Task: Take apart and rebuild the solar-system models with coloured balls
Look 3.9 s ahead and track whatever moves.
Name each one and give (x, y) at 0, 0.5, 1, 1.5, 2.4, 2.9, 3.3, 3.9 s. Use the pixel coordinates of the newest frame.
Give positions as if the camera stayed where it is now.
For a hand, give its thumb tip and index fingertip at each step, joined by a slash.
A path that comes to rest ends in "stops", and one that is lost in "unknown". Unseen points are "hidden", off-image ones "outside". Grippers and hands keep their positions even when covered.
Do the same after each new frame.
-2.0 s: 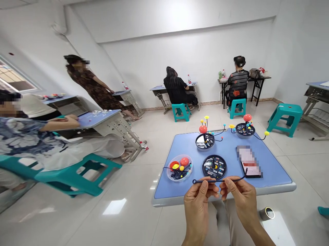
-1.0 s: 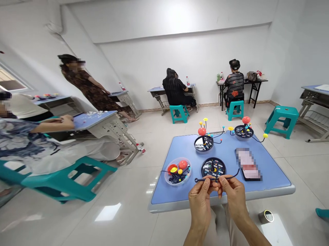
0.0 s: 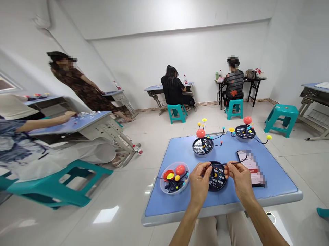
long black curved arm with ring end: (228, 163) (228, 161) (229, 157) (227, 157) (225, 157) stops
left hand: (211, 167)/(213, 165) (213, 166)/(214, 165) (214, 167)/(215, 166) (214, 168)/(216, 168) (213, 174)/(215, 171) (149, 183)/(154, 183) (150, 192)/(158, 189) (174, 179)/(178, 182)
right hand: (227, 163)/(227, 164) (226, 159)/(228, 162) (222, 158)/(224, 159) (221, 159)/(221, 160) (218, 163)/(223, 170) (186, 175)/(186, 178) (161, 182)/(163, 182) (181, 166)/(185, 164)

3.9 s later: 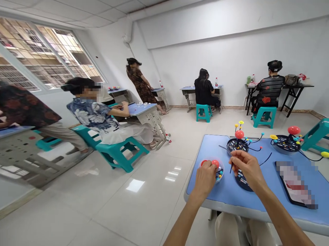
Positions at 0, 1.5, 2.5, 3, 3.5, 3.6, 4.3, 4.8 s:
black ring-ended connector: hidden (235, 191) (233, 189) (233, 189) (235, 186) (236, 187) (240, 189) (246, 184)
thin black curved rod: (230, 156) (258, 187) (259, 186) (260, 186) (261, 187) (261, 187) (265, 189) (271, 188)
left hand: (213, 168)/(216, 172) (235, 190)/(230, 185) (230, 188)/(228, 187) (230, 189)/(226, 188) (234, 186)/(231, 185) (234, 186)/(232, 185) (238, 187)/(236, 188) (245, 181)/(243, 180)
right hand: (230, 157)/(231, 156) (254, 189)/(253, 187) (257, 186)/(254, 187) (258, 186)/(254, 188) (259, 187)/(256, 189) (259, 187)/(256, 189) (258, 188)/(254, 193) (262, 185)/(257, 189)

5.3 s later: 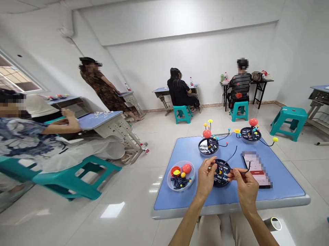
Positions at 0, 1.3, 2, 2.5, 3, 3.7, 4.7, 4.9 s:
black ring-ended connector: (218, 169) (221, 166) (220, 172) (220, 174) (223, 175) stops
thin black curved rod: (241, 172) (241, 178) (235, 185) (230, 184) (234, 187) stops
left hand: (217, 163)/(218, 157) (217, 165)/(223, 164) (218, 170)/(219, 175) (215, 169)/(218, 173) (214, 171)/(219, 164) (158, 187)/(166, 181) (174, 180)/(180, 182) (174, 174)/(176, 175)
right hand: (234, 168)/(233, 170) (230, 171)/(230, 172) (229, 178)/(227, 183) (226, 182)/(224, 177) (249, 193)/(255, 181) (180, 179)/(182, 185) (183, 171)/(186, 176) (186, 169)/(187, 166)

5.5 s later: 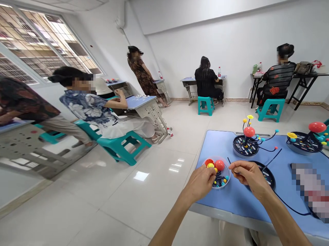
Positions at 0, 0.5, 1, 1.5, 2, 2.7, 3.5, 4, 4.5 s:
black ring-ended connector: hidden (207, 161) (212, 167) (217, 177) (239, 217) (236, 210) (237, 206) (239, 207) (241, 211)
thin black curved rod: (232, 166) (230, 166) (232, 169) (239, 180) (260, 207) (264, 209) (274, 208) (281, 208) (275, 211)
left hand: (213, 177)/(216, 181) (210, 159)/(207, 162) (214, 168)/(216, 171) (219, 175)/(219, 175) (244, 220)/(238, 212) (244, 215)/(239, 201) (237, 208)/(233, 201) (239, 207)/(236, 204) (242, 212)/(234, 208)
right hand: (233, 170)/(229, 169) (230, 174)/(227, 172) (235, 163)/(232, 174) (245, 178)/(237, 181) (266, 204)/(256, 207) (265, 208)/(255, 207) (276, 210)/(267, 207) (281, 209)/(271, 201) (278, 212)/(267, 209)

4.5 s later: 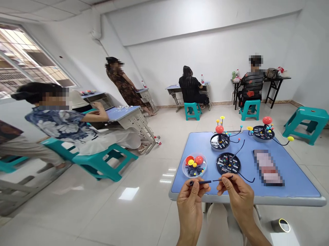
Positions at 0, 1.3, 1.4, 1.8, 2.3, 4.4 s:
black ring-ended connector: (201, 182) (203, 182) (203, 181) (204, 182) (204, 185) (225, 162)
left hand: (199, 181)/(198, 183) (201, 181)/(200, 183) (201, 181)/(200, 183) (202, 181)/(201, 184) (205, 184)/(203, 186) (230, 156)/(229, 154)

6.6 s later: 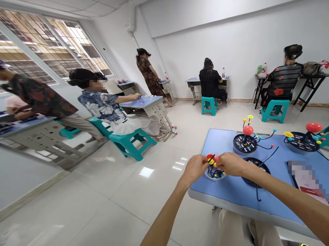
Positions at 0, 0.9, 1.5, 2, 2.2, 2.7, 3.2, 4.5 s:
black ring-ended connector: hidden (214, 166) (272, 235) (267, 216) (264, 210) (264, 208) (270, 214) (266, 210)
short black curved rod: hidden (233, 164) (302, 220) (306, 218) (304, 215) (310, 222) (309, 222) (306, 224)
left hand: (206, 164)/(208, 168) (211, 175)/(214, 168) (265, 242)/(270, 235) (258, 217)/(253, 207) (256, 211)/(252, 204) (255, 209)/(250, 202) (262, 214)/(257, 206) (261, 210)/(255, 202)

